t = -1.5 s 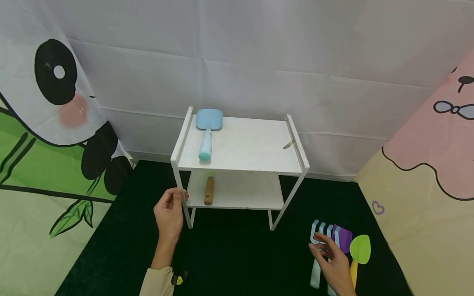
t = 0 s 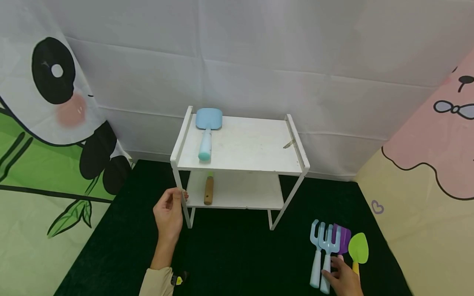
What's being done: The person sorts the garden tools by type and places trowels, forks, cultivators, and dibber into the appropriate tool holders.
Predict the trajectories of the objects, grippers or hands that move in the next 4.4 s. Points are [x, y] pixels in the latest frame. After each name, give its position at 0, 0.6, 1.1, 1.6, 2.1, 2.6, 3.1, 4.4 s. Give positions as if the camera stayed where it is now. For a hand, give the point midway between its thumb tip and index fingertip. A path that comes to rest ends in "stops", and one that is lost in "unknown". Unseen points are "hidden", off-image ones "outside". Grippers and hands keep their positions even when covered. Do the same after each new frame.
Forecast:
light blue garden fork: [328, 256] [328, 257] [329, 257] [329, 255] [326, 253] [322, 252] [315, 251] [281, 239]
right hand: [318, 264] [317, 264] [318, 264] [318, 261] [316, 260] [313, 260] [308, 259] [277, 250]

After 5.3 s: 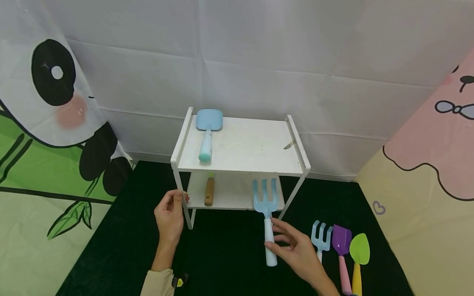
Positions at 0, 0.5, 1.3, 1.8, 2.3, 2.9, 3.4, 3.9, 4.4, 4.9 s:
light blue garden fork: [268, 220] [261, 210] [250, 195] [244, 190] [241, 187] [240, 183] [239, 180] stops
right hand: [262, 230] [255, 218] [244, 203] [238, 196] [235, 191] [234, 186] [233, 182] [233, 182] [233, 182] [238, 185]

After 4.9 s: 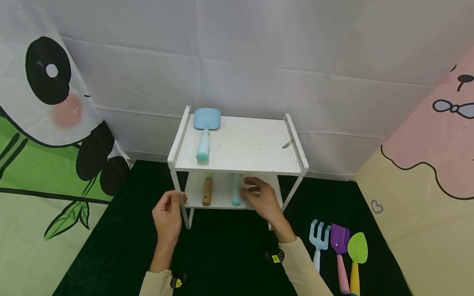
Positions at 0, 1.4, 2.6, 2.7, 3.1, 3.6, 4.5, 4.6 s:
right hand: [237, 185] [258, 210] [283, 229] [285, 231] [292, 237] [301, 245] [308, 258] [308, 258]

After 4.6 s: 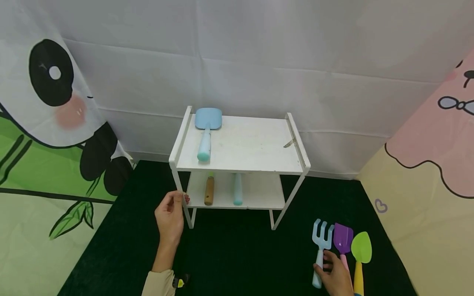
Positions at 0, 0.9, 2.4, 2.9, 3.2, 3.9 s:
light blue garden fork: [321, 252] [319, 254] [313, 261] [308, 260] [306, 259] [288, 255]
right hand: [311, 257] [309, 256] [306, 265] [302, 262] [299, 260] [284, 258]

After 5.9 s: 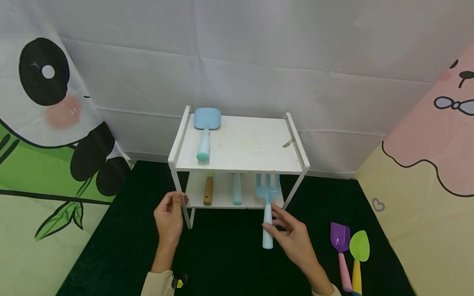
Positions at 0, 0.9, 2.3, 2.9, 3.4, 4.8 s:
light blue garden fork: [268, 207] [264, 190] [260, 182] [261, 179] stops
right hand: [261, 215] [255, 196] [252, 185] [255, 182] [254, 180] [257, 195]

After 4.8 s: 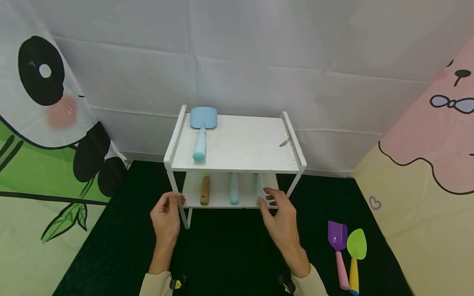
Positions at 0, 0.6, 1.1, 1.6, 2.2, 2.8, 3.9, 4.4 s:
right hand: [254, 194] [264, 209] [278, 217] [288, 225] [298, 232] [310, 238] [331, 256] [329, 261]

